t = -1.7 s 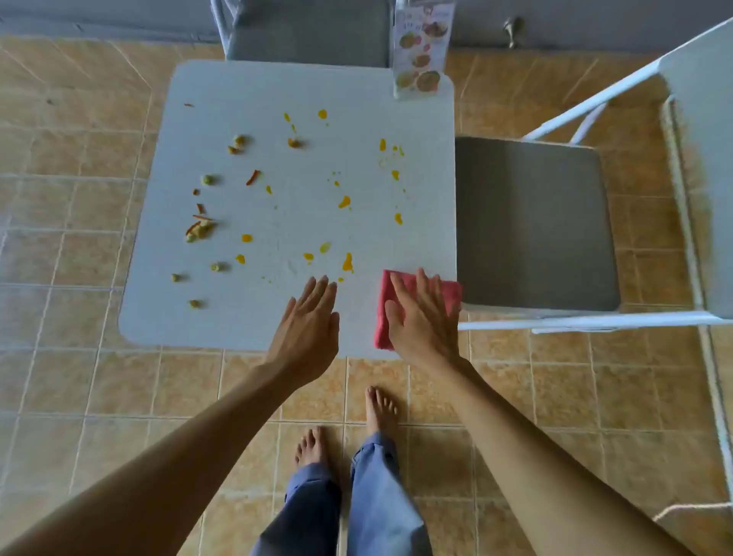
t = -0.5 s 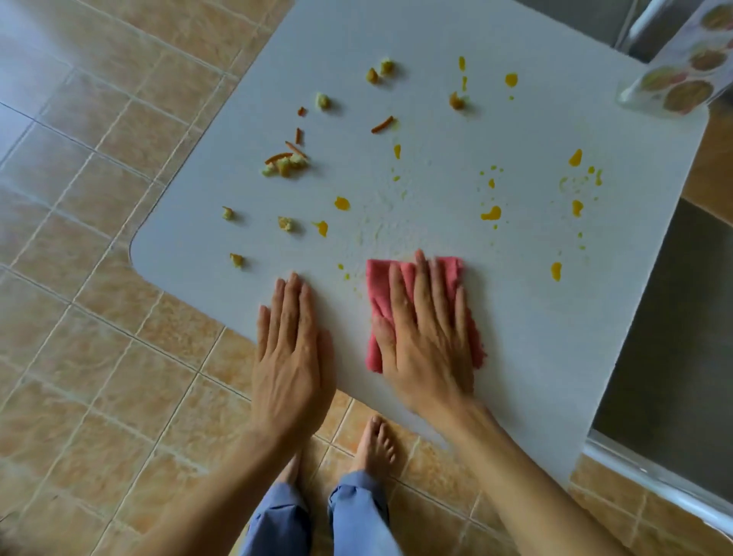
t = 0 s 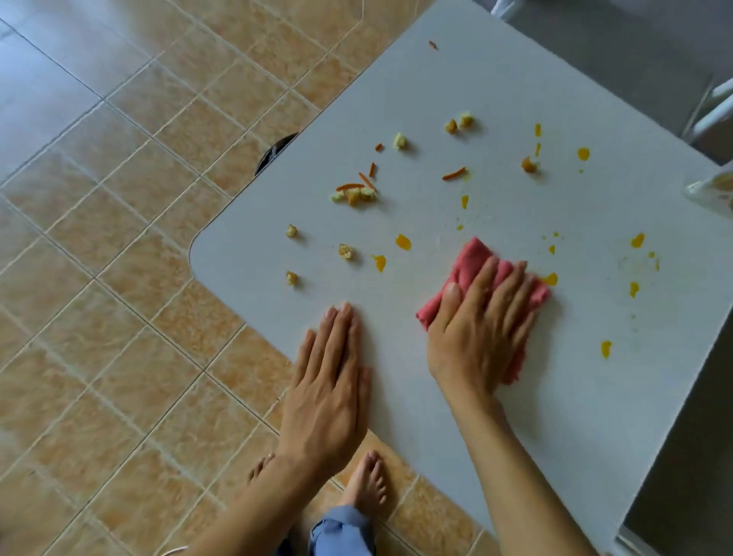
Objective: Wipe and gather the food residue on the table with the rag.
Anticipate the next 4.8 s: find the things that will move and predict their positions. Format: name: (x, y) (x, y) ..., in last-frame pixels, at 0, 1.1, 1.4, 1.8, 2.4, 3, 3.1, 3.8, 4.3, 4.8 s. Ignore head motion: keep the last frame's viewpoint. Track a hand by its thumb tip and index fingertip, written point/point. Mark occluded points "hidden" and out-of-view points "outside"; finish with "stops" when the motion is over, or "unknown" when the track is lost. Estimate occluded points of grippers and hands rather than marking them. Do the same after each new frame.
pink rag: (483, 305) (489, 350) (565, 414) (635, 339) (608, 278) (499, 242) (510, 228) (484, 222) (640, 263) (652, 236)
left hand: (360, 366)/(347, 319) (386, 362)/(373, 309) (485, 318)/(471, 265) (496, 301)/(475, 252) (490, 300)/(477, 252) (421, 282)/(410, 240) (421, 281)/(410, 240) (411, 284)/(403, 244) (495, 208)/(477, 168) (500, 212)/(481, 171)
right hand: (461, 288)/(502, 268) (463, 342)/(478, 303) (532, 411)/(554, 368) (614, 332)/(645, 308) (581, 268)/(600, 234) (468, 228)/(509, 206) (475, 215)/(518, 195) (457, 221)/(476, 187) (614, 249)/(655, 232) (633, 216)/(671, 206)

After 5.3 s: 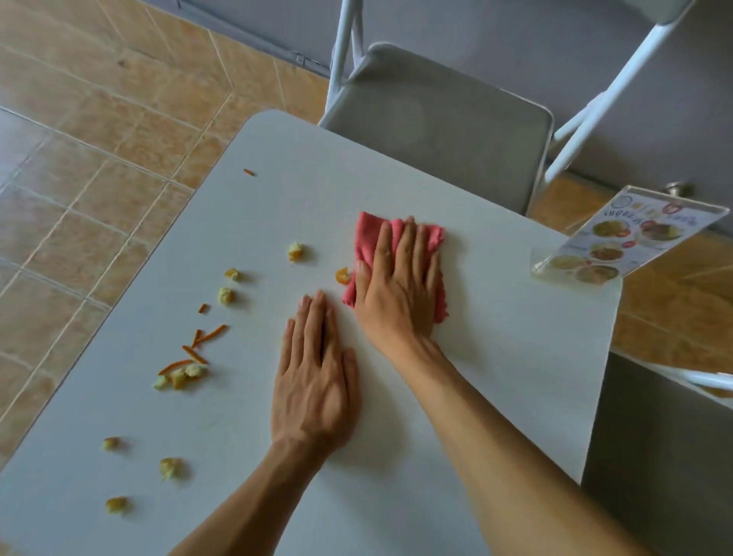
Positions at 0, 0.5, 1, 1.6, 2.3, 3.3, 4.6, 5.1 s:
pink rag: (397, 266) (339, 229) (372, 219) (421, 261) (498, 417) outside (259, 497) (234, 552)
left hand: (343, 346)/(319, 304) (341, 345)/(322, 304) (339, 348)/(316, 308) (342, 346)/(317, 305) (340, 349)/(319, 307) (310, 540)/(315, 472) (36, 508)/(36, 448) (38, 505)/(35, 447)
right hand: (365, 260)/(393, 229) (311, 231)/(316, 191) (347, 248)/(349, 192) (392, 267)/(400, 229) (470, 419)/(487, 377) outside (232, 491)/(278, 457) outside/(252, 511)

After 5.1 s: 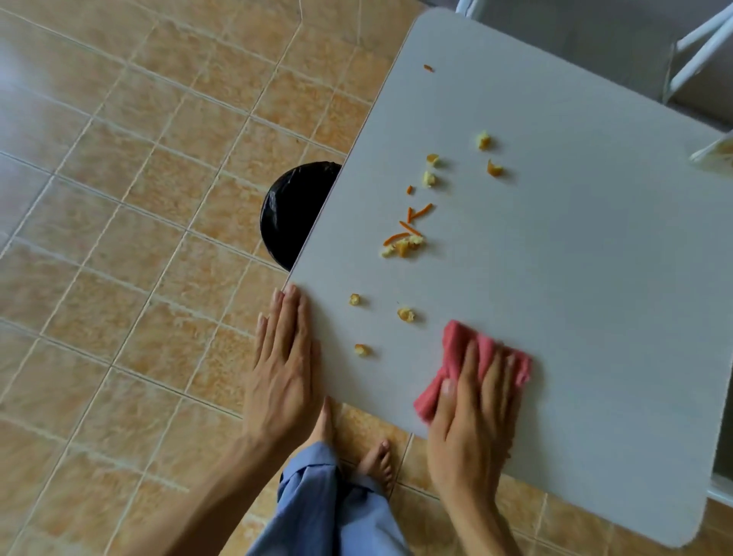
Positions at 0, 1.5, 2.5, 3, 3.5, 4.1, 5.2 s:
pink rag: (473, 376) (360, 252) (458, 241) (542, 204) (498, 163) (436, 69) (464, 111)
crumbs and carrot scraps: (408, 235) (416, 192) (406, 191) (398, 201) stops
left hand: (308, 342)/(295, 299) (304, 345)/(291, 300) (372, 243)/(343, 209) stops
right hand: (455, 380)/(479, 348) (338, 253)/(355, 211) (440, 238)/(468, 213) (523, 190)/(551, 175) (480, 171)/(484, 138) (422, 84)/(407, 51) (479, 111)/(449, 95)

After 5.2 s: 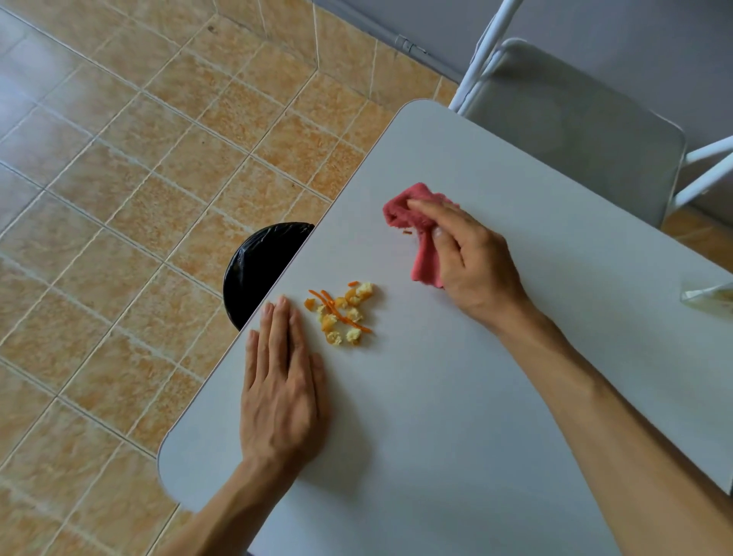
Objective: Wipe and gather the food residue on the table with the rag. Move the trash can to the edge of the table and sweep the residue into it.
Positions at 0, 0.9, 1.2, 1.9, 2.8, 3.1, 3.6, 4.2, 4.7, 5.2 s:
pink rag: (426, 229) (383, 235) (456, 237) (468, 333) (444, 396) (444, 396) (444, 396) (444, 396) (444, 396) (434, 378)
black lined trash can: (263, 271) (263, 271) (263, 271) (263, 271) (263, 271) (263, 271) (263, 271) (247, 245) (155, 214) (212, 257)
left hand: (311, 355)/(287, 310) (312, 355)/(287, 311) (313, 353)/(286, 309) (311, 355)/(284, 311) (185, 334)/(194, 303) (127, 270)/(153, 241) (220, 276)/(235, 248) (199, 261)/(215, 212) (105, 259)/(109, 182) (151, 296)/(171, 216)
right hand: (443, 231)/(416, 205) (371, 249)/(360, 210) (451, 240)/(439, 217) (457, 337)/(463, 302) (181, 331)/(201, 285) (200, 256)/(232, 226) (289, 285)/(316, 281) (285, 304)/(311, 273) (210, 267)/(228, 234) (408, 350)/(411, 318)

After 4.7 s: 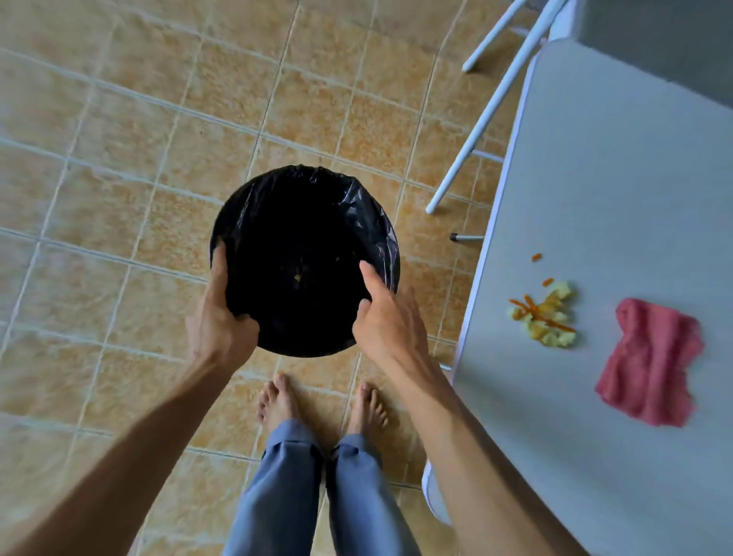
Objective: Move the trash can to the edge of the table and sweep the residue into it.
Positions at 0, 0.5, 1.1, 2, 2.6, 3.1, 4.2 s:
pink rag: (649, 361) (629, 344) (578, 306) (579, 297) (439, 287) (549, 287) (551, 336)
black lined trash can: (305, 260) (407, 295) (421, 309) (420, 302) (423, 294) (391, 283) (319, 269)
crumbs and carrot scraps: (545, 315) (545, 315) (543, 313) (412, 301) (418, 302) (379, 289) (300, 268)
left hand: (247, 320)/(222, 234) (340, 350)/(330, 259) (360, 366)/(364, 275) (364, 365)/(349, 276) (371, 357)/(361, 271) (327, 343)/(309, 260) (270, 311)/(255, 252)
right hand: (365, 296)/(364, 253) (671, 342)/(647, 306) (604, 309)/(608, 277) (635, 309)/(631, 269) (453, 313)/(443, 260) (540, 295)/(542, 254) (380, 273)/(378, 239)

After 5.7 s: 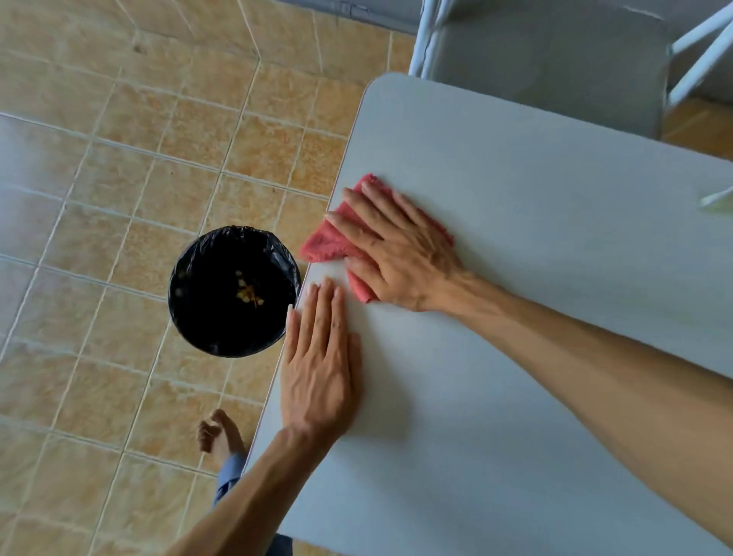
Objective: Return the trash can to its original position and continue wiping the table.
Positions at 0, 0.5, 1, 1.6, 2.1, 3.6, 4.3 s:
pink rag: (372, 237) (417, 180) (397, 227) (357, 368) (378, 407) (393, 359) outside
left hand: (348, 334)/(331, 292) (349, 335)/(327, 292) (313, 420)/(284, 376) (319, 419)/(283, 377) (319, 416)/(283, 376) (280, 484)/(261, 434) outside/(562, 513)
right hand: (354, 256)/(336, 212) (393, 182)/(401, 142) (364, 238)/(369, 194) (338, 399)/(320, 353) (368, 438)/(353, 391) (372, 398)/(378, 354) outside

